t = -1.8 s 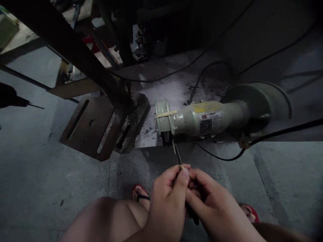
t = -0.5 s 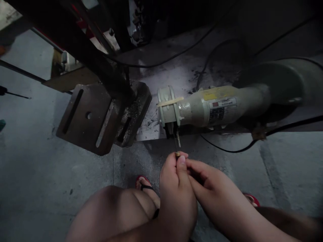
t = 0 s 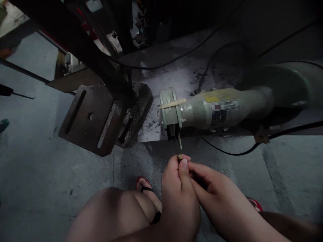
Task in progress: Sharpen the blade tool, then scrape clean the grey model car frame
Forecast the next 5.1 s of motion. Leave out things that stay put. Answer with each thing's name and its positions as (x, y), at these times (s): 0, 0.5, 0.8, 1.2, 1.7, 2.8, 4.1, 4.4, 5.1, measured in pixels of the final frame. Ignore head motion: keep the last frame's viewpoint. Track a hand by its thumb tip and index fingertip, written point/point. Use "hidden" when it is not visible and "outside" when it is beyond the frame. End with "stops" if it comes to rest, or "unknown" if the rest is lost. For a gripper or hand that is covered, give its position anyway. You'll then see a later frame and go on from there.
blade tool with dark wooden handle and brass ferrule: (180, 158) (181, 157) (180, 156) (180, 157) (178, 157) (177, 157) (190, 163) (192, 162) (179, 159)
left hand: (181, 160)/(189, 163) (184, 157)/(189, 162) (183, 157)/(189, 161) (184, 157)/(188, 161) (180, 157)/(186, 160) (180, 156)/(185, 161) (193, 163)/(193, 161) (188, 164)/(192, 163) (183, 158)/(181, 163)
right hand: (181, 172)/(171, 176) (183, 172)/(171, 172) (184, 172)/(171, 173) (184, 171)/(171, 170) (180, 172)/(169, 171) (179, 172)/(171, 174) (181, 180)/(177, 182) (182, 181)/(174, 179) (171, 174)/(167, 181)

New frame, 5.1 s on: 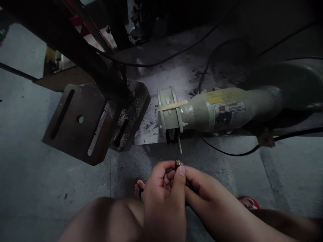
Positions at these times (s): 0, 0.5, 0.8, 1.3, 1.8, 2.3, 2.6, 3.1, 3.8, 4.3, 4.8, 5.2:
left hand: (183, 163)/(180, 167) (178, 164)/(177, 168) (177, 164)/(176, 167) (177, 163)/(176, 167) (179, 162)/(176, 166) (178, 163)/(176, 166) (178, 164)/(176, 167) (179, 163)/(176, 167) (183, 163)/(179, 165) (180, 160)/(181, 160) stops

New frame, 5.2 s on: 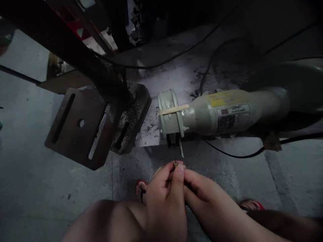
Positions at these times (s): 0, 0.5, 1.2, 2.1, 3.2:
blade tool with dark wooden handle and brass ferrule: (176, 164) (175, 164) (175, 164) (181, 169) (262, 206)
left hand: (179, 163)/(181, 164) (179, 162)/(180, 163) (179, 163)/(180, 163) (182, 170)/(185, 167) (294, 223)/(263, 201)
right hand: (173, 181)/(167, 188) (172, 182)/(165, 188) (170, 181)/(166, 188) (176, 184)/(171, 194) (244, 241)/(212, 199)

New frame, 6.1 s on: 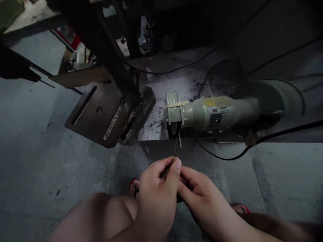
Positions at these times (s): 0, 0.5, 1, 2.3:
left hand: (178, 159)/(179, 160) (177, 155)/(185, 161) (176, 153)/(183, 164) (174, 153)/(181, 157)

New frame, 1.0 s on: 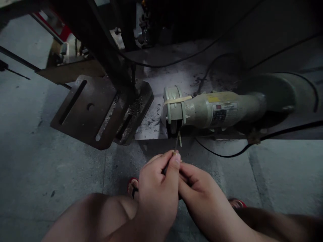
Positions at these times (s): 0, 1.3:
left hand: (176, 153)/(184, 165) (175, 153)/(181, 157)

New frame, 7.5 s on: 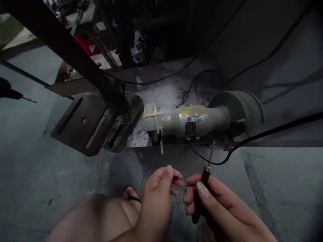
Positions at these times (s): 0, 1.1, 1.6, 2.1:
blade tool with dark wooden handle and brass ferrule: (206, 175) (230, 202) (207, 241) hidden
left hand: (173, 166)/(179, 177) (196, 147)/(192, 160) unknown
right hand: (198, 182)/(186, 186) (222, 208)/(206, 221) outside/(185, 236) unknown

